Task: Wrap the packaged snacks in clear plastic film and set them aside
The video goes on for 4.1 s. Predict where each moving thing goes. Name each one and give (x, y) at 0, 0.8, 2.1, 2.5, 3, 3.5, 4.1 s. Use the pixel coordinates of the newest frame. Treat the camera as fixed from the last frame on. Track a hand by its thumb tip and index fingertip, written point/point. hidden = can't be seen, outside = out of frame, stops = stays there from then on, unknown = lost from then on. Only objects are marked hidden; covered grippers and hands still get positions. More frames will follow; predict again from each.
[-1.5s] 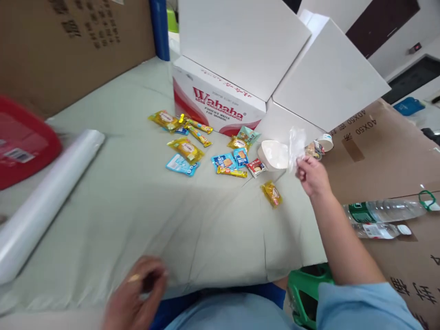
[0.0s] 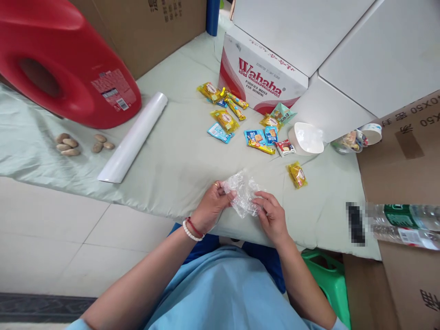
clear plastic film sheet: (243, 192) (243, 195) (240, 201) (245, 197) (245, 196) (236, 194) (253, 184)
left hand: (240, 193)/(232, 188) (212, 180)/(213, 169) (221, 205)/(220, 191) (219, 207)/(215, 205) (219, 206)/(222, 200) (190, 178)/(198, 171) (232, 216)/(236, 213)
right hand: (256, 206)/(250, 203) (271, 180)/(273, 185) (249, 203)/(248, 203) (236, 217)/(234, 219) (255, 167)/(253, 170) (239, 145)/(238, 147) (237, 137)/(236, 137)

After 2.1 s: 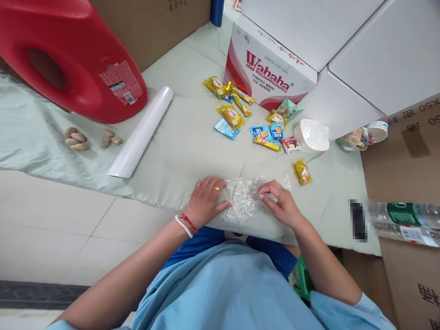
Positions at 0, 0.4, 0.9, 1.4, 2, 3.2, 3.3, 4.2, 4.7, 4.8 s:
clear plastic film sheet: (247, 197) (251, 194) (252, 193) (242, 191) (258, 182) (250, 180) (250, 180) (244, 187) (237, 185) (237, 185)
left hand: (228, 200)/(227, 187) (225, 203)/(222, 201) (226, 202)/(229, 196) (200, 174)/(208, 167) (238, 211)/(242, 209) unknown
right hand: (257, 199)/(256, 199) (243, 212)/(241, 215) (263, 164)/(261, 167) (246, 141)/(245, 143) (244, 133)/(242, 133) unknown

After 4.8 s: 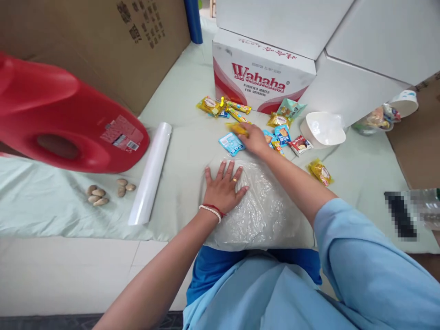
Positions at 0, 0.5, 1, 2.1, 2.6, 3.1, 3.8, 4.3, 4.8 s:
yellow wrapped cake snack: (239, 129) (282, 173) (260, 192) (262, 194) (252, 197) stops
blue biscuit packet: (269, 138) (269, 138) (269, 138) (269, 138) (261, 140) (270, 188) (263, 183) (263, 173) (258, 190)
right hand: (240, 134)/(240, 124) (289, 164)/(287, 170) (261, 200)/(258, 183) (273, 189)/(268, 179) (262, 148)/(259, 141) (278, 182)/(277, 176) (261, 191)/(256, 178) (265, 181)/(262, 171) (268, 196)/(263, 190)

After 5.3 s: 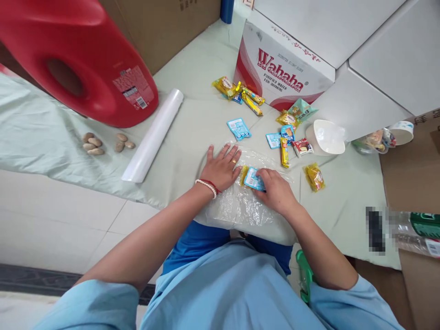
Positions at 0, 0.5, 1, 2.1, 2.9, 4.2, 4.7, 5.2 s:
clear plastic film sheet: (245, 191) (245, 191) (245, 191) (245, 191) (250, 184) (251, 172) stops
yellow wrapped cake snack: (246, 177) (246, 177) (246, 177) (246, 177) (246, 177) (259, 181) stops
left hand: (241, 166)/(242, 152) (241, 166)/(242, 152) (240, 167)/(242, 152) (230, 162)/(233, 148) (214, 206)/(219, 207) (252, 195)/(259, 192) (247, 194)/(256, 190) (248, 191)/(257, 181)
right hand: (256, 190)/(255, 177) (253, 191)/(252, 173) (244, 188)/(250, 173) (252, 185)/(254, 173) (280, 218)/(276, 221) (260, 167)/(258, 167) (258, 169)/(257, 170) (258, 174)/(255, 167)

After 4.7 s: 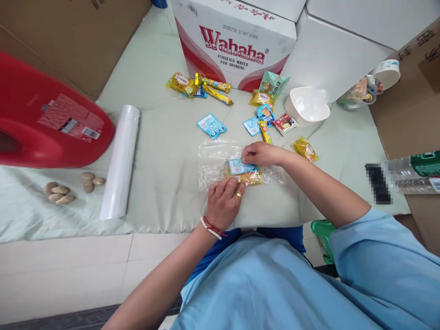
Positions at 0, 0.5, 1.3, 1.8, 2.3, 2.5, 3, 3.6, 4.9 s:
clear plastic film sheet: (239, 166) (238, 165) (238, 166) (239, 169) (245, 168) (244, 167) (243, 167) (241, 172) (248, 172)
blue biscuit packet: (242, 167) (242, 166) (244, 168) (244, 176) stops
left hand: (238, 190)/(246, 183) (238, 187)/(243, 175) (241, 187)/(241, 175) (245, 188)/(242, 173) (244, 179)/(243, 172) (244, 179)/(243, 172) (243, 179)/(243, 172) (226, 187)/(232, 190) (239, 174)/(229, 165)
right hand: (243, 162)/(244, 162) (244, 167)/(240, 160) (242, 161)/(244, 160) (239, 168)/(245, 168) (264, 163)/(265, 162) (252, 149)/(251, 143) (244, 148)/(244, 149) (247, 186)/(233, 182) (263, 169)/(266, 157)

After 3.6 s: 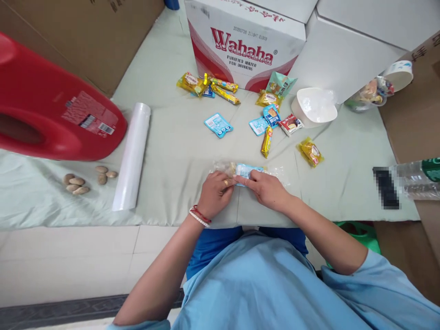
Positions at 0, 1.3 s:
left hand: (231, 185)/(237, 188) (244, 173)/(234, 164)
right hand: (252, 186)/(237, 181) (268, 170)/(271, 157)

